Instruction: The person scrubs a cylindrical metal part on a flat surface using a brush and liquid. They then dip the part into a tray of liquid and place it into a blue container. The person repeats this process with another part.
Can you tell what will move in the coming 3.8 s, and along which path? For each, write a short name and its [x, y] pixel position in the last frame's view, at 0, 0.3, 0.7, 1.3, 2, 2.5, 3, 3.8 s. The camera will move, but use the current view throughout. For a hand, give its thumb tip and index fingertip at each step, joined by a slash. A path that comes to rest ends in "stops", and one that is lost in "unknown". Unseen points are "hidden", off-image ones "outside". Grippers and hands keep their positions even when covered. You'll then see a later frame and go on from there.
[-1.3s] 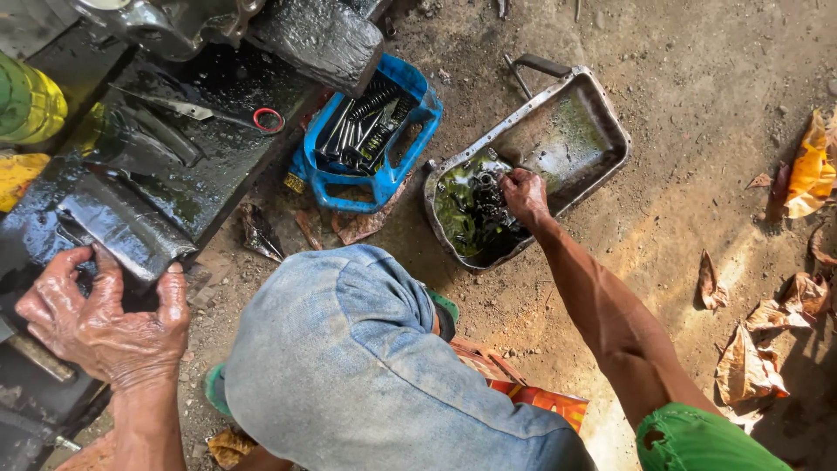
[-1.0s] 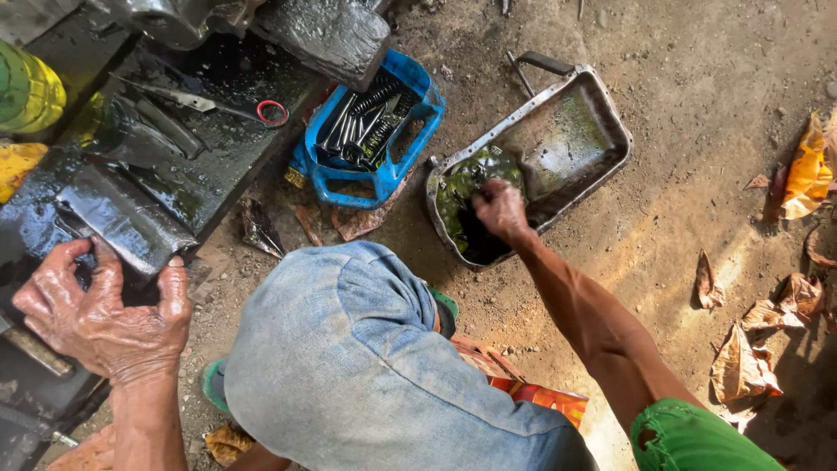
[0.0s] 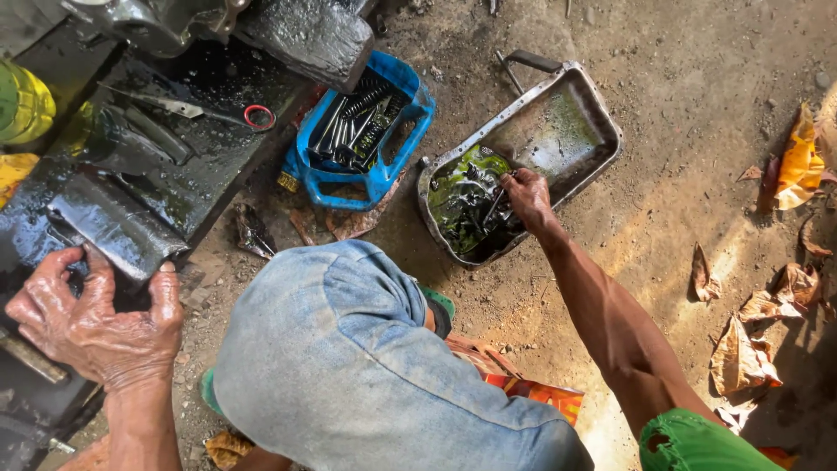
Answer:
left hand: [156, 275]/[114, 259] [163, 272]/[120, 264] [165, 277]/[122, 261] [154, 276]/[111, 260] [157, 271]/[114, 257] [156, 269]/[109, 257] [149, 264]/[107, 249] [16, 376]/outside
right hand: [501, 173]/[499, 176] [492, 179]/[495, 168] [450, 193]/[449, 192] [481, 217]/[474, 221] [472, 229]/[479, 240] [452, 214]/[448, 206] [477, 232]/[482, 241] [521, 190]/[535, 152]

